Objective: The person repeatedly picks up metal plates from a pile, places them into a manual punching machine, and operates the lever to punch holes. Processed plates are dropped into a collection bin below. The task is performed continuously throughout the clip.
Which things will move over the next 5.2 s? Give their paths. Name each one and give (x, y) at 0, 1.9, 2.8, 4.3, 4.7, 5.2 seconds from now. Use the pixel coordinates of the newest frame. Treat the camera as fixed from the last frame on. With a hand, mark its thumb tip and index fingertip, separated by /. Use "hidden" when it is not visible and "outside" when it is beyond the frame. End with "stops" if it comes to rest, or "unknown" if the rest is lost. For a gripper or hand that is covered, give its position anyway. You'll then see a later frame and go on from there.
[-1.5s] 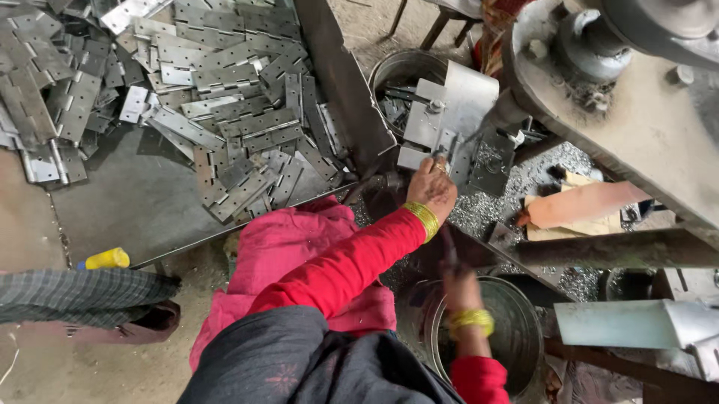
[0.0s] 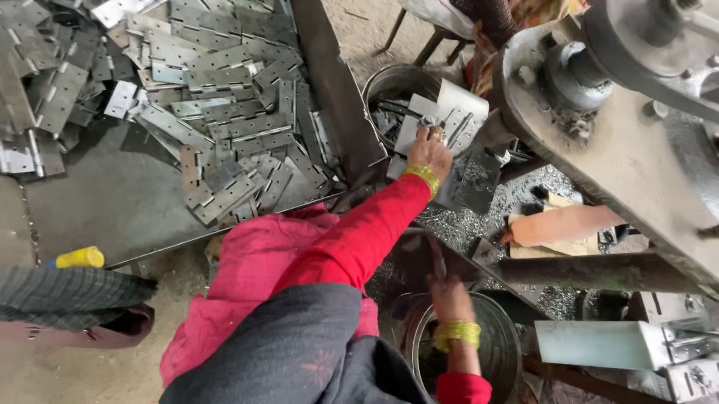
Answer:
metal machine lever: (438, 263) (431, 265) (445, 259) (456, 249) stops
steel hinge plate: (457, 129) (443, 154) (454, 137) (441, 172) (411, 68) hidden
left hand: (442, 148)/(441, 148) (428, 143)/(441, 146) (449, 161)/(442, 166) (428, 196)/(432, 187) (431, 92)/(434, 88) (288, 140)/(287, 126)
right hand: (425, 276)/(439, 288) (425, 277)/(435, 287) (433, 274)/(447, 276) (481, 235)/(496, 235) (498, 233)/(510, 235) (506, 238)/(508, 237)

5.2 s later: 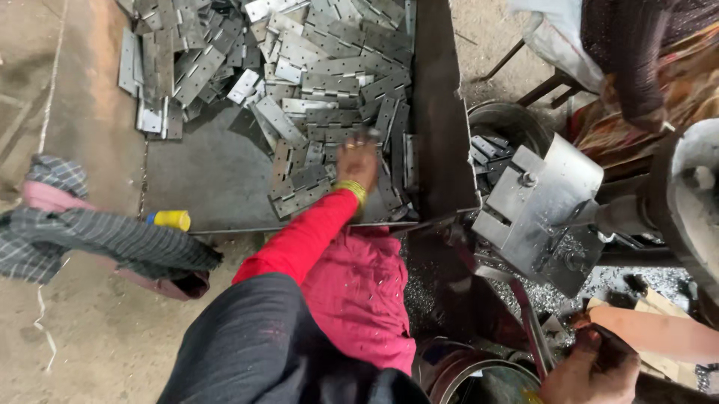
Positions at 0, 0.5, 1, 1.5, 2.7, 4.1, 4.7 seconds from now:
metal machine lever: (530, 325) (530, 325) (513, 315) (478, 319) (481, 323) (502, 325) (477, 317)
steel hinge plate: (357, 144) (358, 141) (525, 224) (521, 218) (548, 181) (522, 221) (525, 217)
left hand: (373, 153)/(375, 139) (369, 172)/(377, 158) (513, 249)/(521, 230) (502, 246)/(498, 242) (528, 208)/(523, 209) (542, 255)/(539, 235) (505, 241)/(509, 227)
right hand: (589, 331)/(592, 329) (572, 325)/(583, 325) (519, 315)/(541, 320) (465, 329)/(474, 334) (477, 331)/(486, 340) (491, 321)/(534, 330) (465, 327)/(472, 338)

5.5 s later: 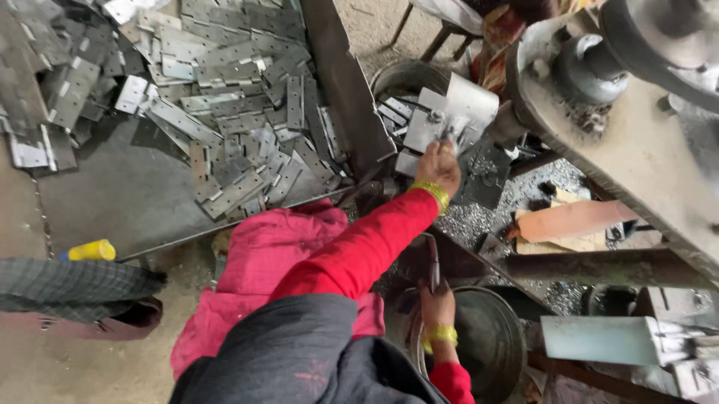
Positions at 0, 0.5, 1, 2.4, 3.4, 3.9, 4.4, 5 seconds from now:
metal machine lever: (434, 266) (434, 266) (460, 247) (460, 247) (436, 255) (442, 255) (451, 251) (432, 263)
steel hinge plate: (455, 132) (465, 122) (448, 185) hidden hidden hidden hidden hidden
steel hinge plate: (301, 103) (301, 103) (301, 103) (296, 123) (444, 163) (446, 157) (451, 149) (450, 145)
left hand: (452, 164)/(445, 164) (451, 142)/(450, 138) (435, 205)/(439, 189) (293, 130)/(289, 116) (448, 194)/(442, 176) (435, 188)/(432, 187) (453, 162)/(455, 168) (446, 167)/(447, 162)
right hand: (431, 272)/(445, 278) (422, 278)/(436, 284) (476, 231)/(515, 228) (485, 237)/(505, 240) (428, 269)/(438, 276) (438, 262)/(445, 272) (442, 263)/(450, 264) (429, 267)/(438, 274)

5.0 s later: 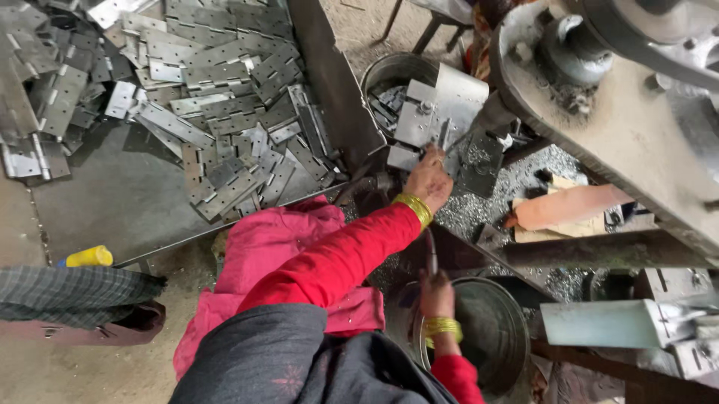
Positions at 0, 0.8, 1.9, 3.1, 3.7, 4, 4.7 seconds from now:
metal machine lever: (431, 256) (447, 244) (455, 236) (455, 236) (455, 236) (440, 244) (438, 249)
steel hinge plate: (443, 137) (451, 116) (444, 173) (450, 181) (438, 162) (440, 153) (440, 152)
left hand: (440, 160)/(442, 154) (454, 134)/(452, 130) (422, 198)/(429, 169) (430, 182)/(444, 170) (439, 194)/(432, 173) (428, 181)/(431, 161) (436, 186)/(431, 174)
right hand: (428, 260)/(438, 267) (439, 260)/(452, 259) (478, 216)/(508, 214) (482, 223)/(495, 221) (473, 221)/(495, 216) (438, 253)/(457, 255) (430, 261)/(441, 265)

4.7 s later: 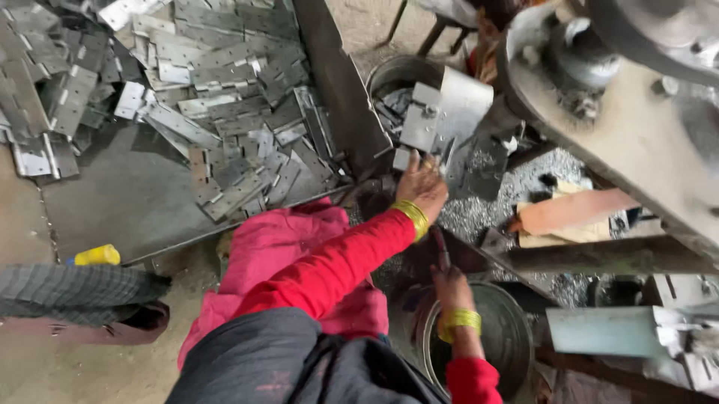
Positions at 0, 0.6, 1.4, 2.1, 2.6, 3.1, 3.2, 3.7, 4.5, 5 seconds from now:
metal machine lever: (442, 251) (452, 241) (443, 255) (455, 238) (460, 221) (460, 221) (460, 221) (460, 221) (456, 243) (450, 247)
steel hinge plate: (445, 155) (450, 129) (456, 112) (464, 109) (438, 90) hidden hidden hidden hidden hidden
steel hinge plate: hidden hidden hidden hidden hidden (292, 125) (299, 130) (264, 145) (441, 158) (443, 155)
left hand: (440, 189)/(435, 177) (447, 167)/(447, 151) (449, 148)/(441, 147) (451, 133)/(445, 124) (431, 135)/(441, 104) (304, 136)/(299, 120) (310, 140)/(305, 129) (266, 146)/(266, 140) (439, 192)/(434, 192) (439, 187)/(433, 188)
right hand: (434, 264)/(444, 268) (446, 261)/(461, 264) (435, 268)/(447, 273) (468, 239)/(495, 234) (483, 233)/(505, 223) (492, 215)/(504, 220) (491, 220)/(505, 224) (472, 217)/(493, 222) (451, 246)/(468, 243) (438, 264)/(446, 269)

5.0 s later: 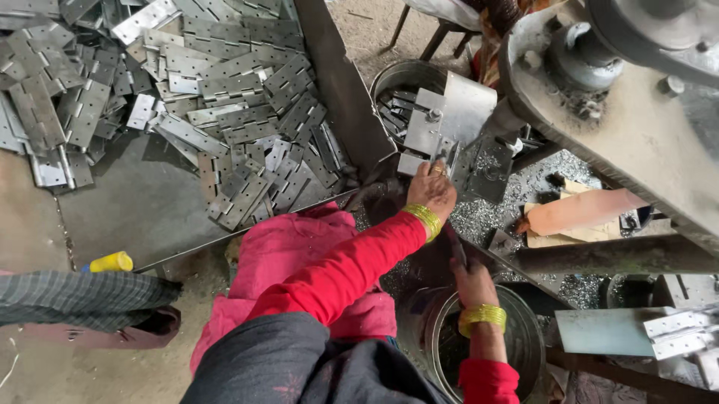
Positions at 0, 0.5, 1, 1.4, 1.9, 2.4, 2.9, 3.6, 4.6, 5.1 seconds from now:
metal machine lever: (457, 249) (444, 258) (449, 255) (446, 257) (448, 255) (455, 251) (456, 250) (469, 253) (440, 260) (446, 258)
steel hinge plate: (448, 157) (450, 138) (454, 130) (459, 129) (463, 121) (465, 121) (456, 120) (453, 166) (449, 141) (454, 128)
left hand: (445, 189)/(439, 190) (437, 144)/(445, 141) (428, 126)/(440, 122) (438, 133)/(443, 132) (450, 138)/(450, 133) (446, 143)/(443, 134) (447, 161)/(445, 141) (448, 181)/(453, 178) (454, 164)/(457, 164) (438, 134)/(445, 135)
right hand: (445, 267)/(453, 272) (445, 265)/(455, 271) (446, 270)/(456, 276) (442, 271)/(454, 277) (439, 272)/(446, 279) (445, 267)/(458, 272) (456, 256)/(478, 255) (491, 236)/(506, 235) (438, 270)/(450, 271) (439, 272)/(451, 278)

